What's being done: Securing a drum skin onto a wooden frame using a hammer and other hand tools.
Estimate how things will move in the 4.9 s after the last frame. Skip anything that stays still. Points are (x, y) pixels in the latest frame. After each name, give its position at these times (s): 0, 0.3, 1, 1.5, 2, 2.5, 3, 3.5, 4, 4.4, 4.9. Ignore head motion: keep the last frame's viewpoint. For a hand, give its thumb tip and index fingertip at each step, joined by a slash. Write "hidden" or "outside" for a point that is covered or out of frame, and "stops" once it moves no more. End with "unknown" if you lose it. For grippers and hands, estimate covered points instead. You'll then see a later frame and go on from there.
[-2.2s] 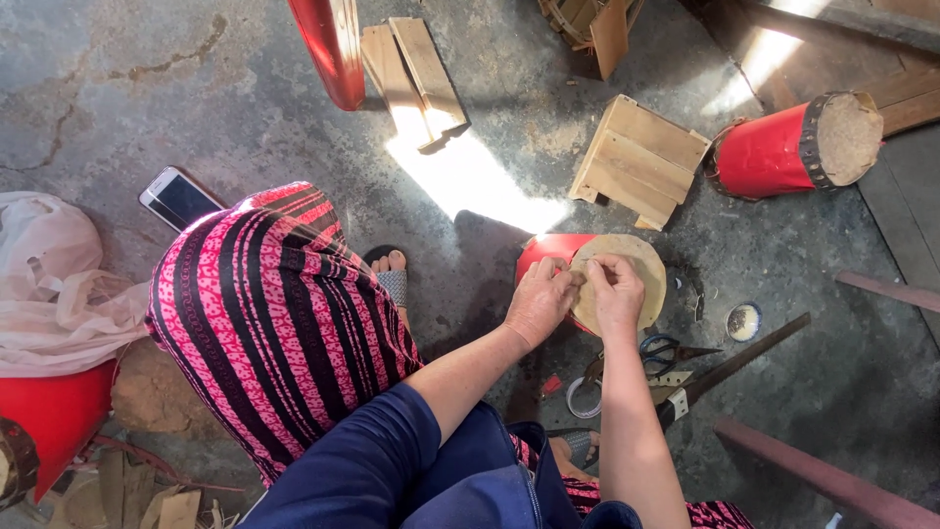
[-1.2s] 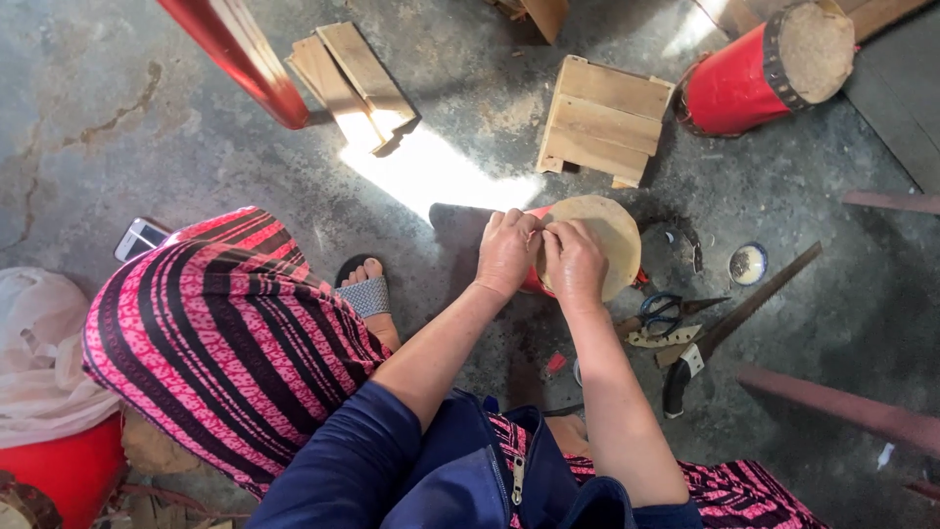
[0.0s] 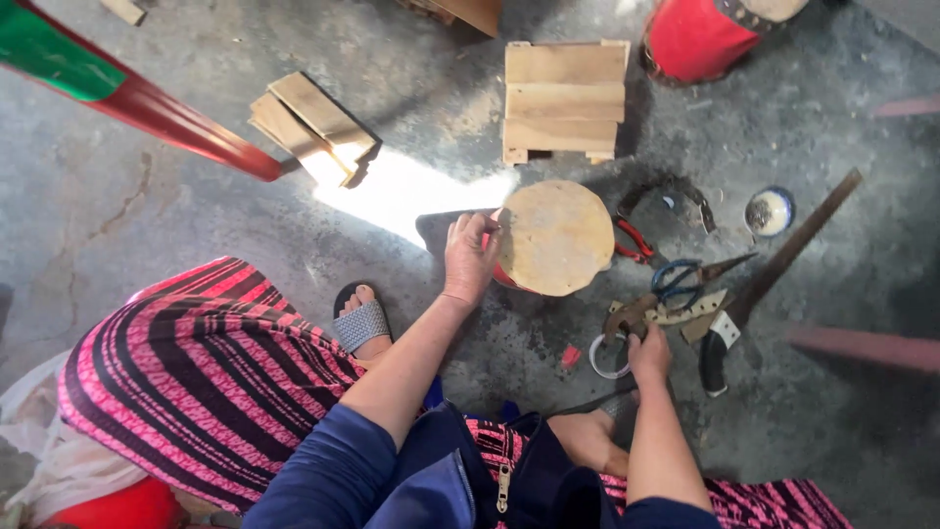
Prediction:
claw hammer with wooden handle: (633, 323) (709, 278) (548, 236) (549, 233) (539, 232) (537, 234) (549, 234) (550, 231) (540, 231) stops
right hand: (632, 333)/(647, 322) (701, 283)/(721, 262) (522, 245)/(535, 237) (525, 242)/(546, 237) (518, 243)/(536, 234) (517, 245)/(531, 216) (533, 246)/(548, 223) (528, 242)/(545, 231) (517, 240)/(535, 233) (508, 241)/(528, 231) (516, 239)/(552, 253)

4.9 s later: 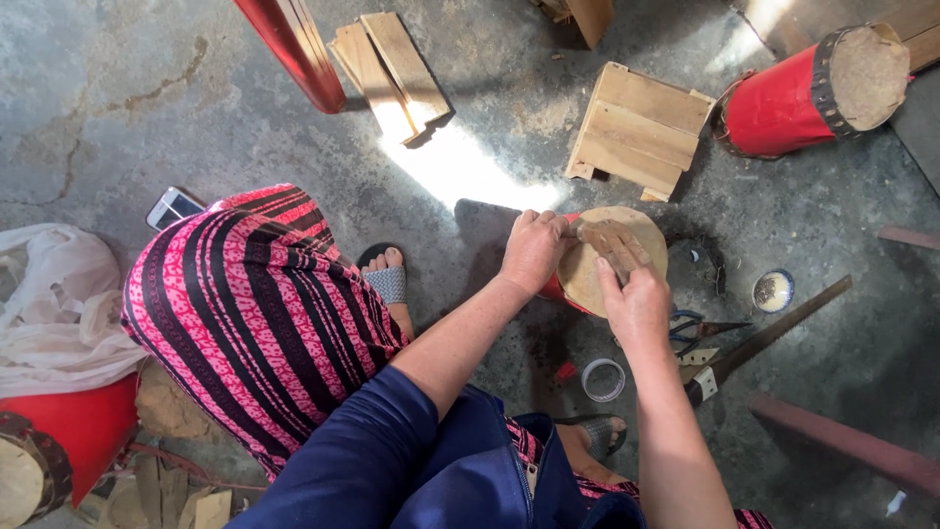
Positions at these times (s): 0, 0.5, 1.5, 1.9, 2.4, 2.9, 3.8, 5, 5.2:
claw hammer with wooden handle: (617, 259) (618, 259) (618, 256) (620, 257) (614, 261) (619, 258) (619, 260) (613, 241) (614, 237)
right hand: (594, 259)/(619, 282) (597, 264)/(611, 256) (596, 256)/(609, 238) (595, 260)/(613, 260) (579, 252)/(604, 279) (585, 246)/(612, 279) (595, 264)/(619, 284) (591, 249)/(610, 243) (597, 248)/(618, 240)

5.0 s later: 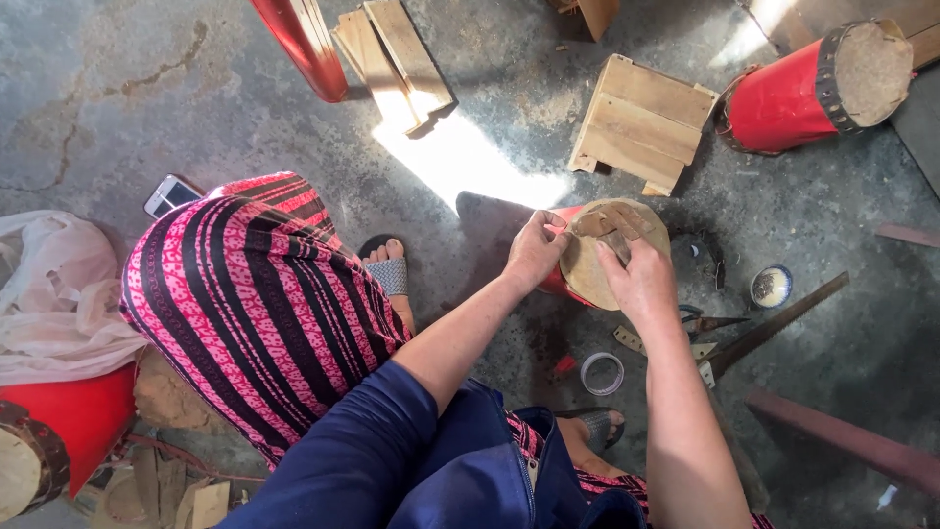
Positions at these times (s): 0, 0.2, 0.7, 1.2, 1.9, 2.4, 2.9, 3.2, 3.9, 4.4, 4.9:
claw hammer with wooden handle: (617, 240) (618, 236) (641, 239) (642, 241) (647, 241) (631, 246) (634, 251) (621, 251) (646, 239) (633, 241) (632, 243)
right hand: (595, 248)/(613, 242) (601, 247)/(622, 239) (615, 244)/(637, 230) (610, 239)/(633, 235) (619, 245)/(646, 238) (609, 248)/(632, 241) (611, 259)/(632, 245) (601, 262)/(620, 242) (626, 242)/(632, 238) (606, 246)/(627, 239) (610, 245)/(629, 242)

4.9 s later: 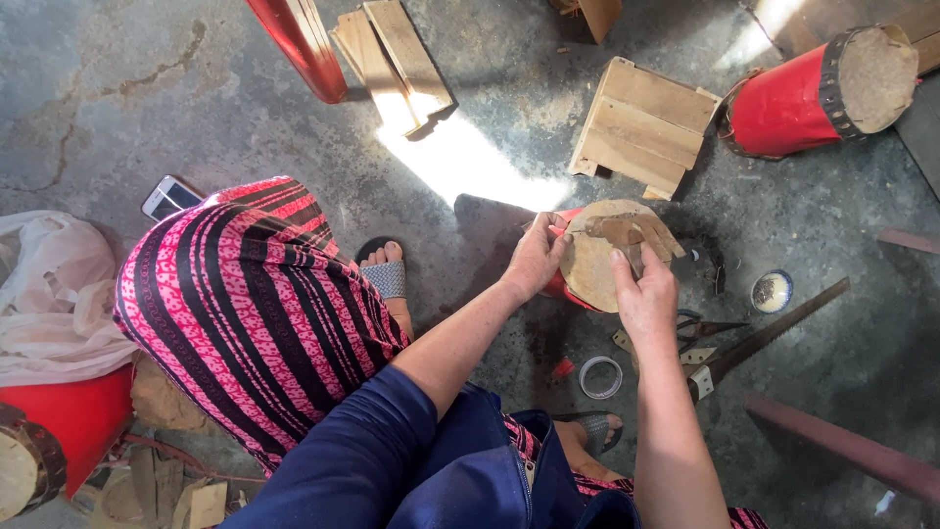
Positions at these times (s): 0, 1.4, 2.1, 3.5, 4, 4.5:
claw hammer with wooden handle: (632, 247) (648, 249) (646, 275) (803, 393) (774, 380) (766, 370)
right hand: (609, 249)/(629, 246) (624, 256)/(636, 249) (620, 275)/(646, 269) (779, 392)/(793, 376) (755, 379)/(765, 366) (742, 373)/(759, 363)

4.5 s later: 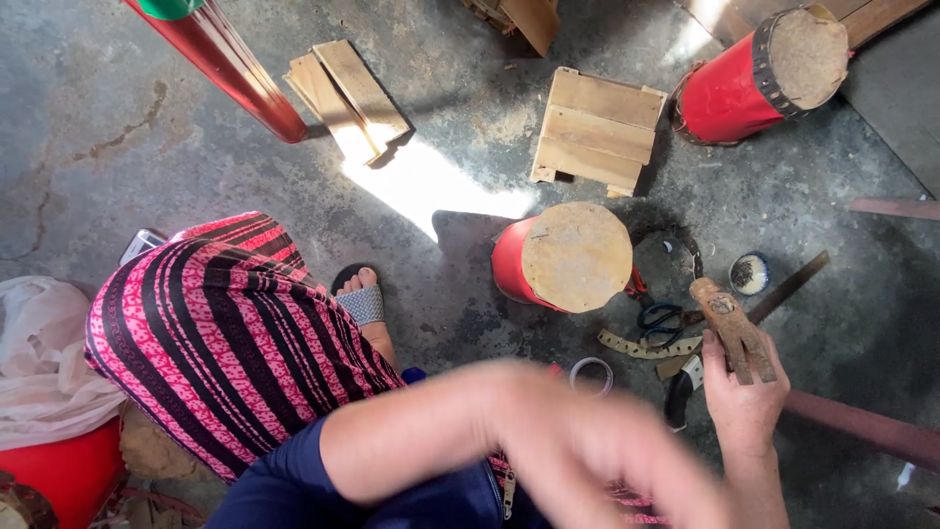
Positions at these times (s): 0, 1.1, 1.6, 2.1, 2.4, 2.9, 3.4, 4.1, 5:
claw hammer with wooden handle: (733, 334) (672, 264) (641, 281) (630, 310) (629, 312) (650, 296) (610, 246) (610, 250) (603, 242)
right hand: (711, 340)/(726, 328) (657, 228)/(666, 235) (634, 236)/(647, 231) (640, 270)/(653, 268) (641, 272)/(653, 270) (648, 271)/(667, 268) (585, 244)/(605, 231) (585, 253)/(607, 244) (578, 244)/(599, 233)

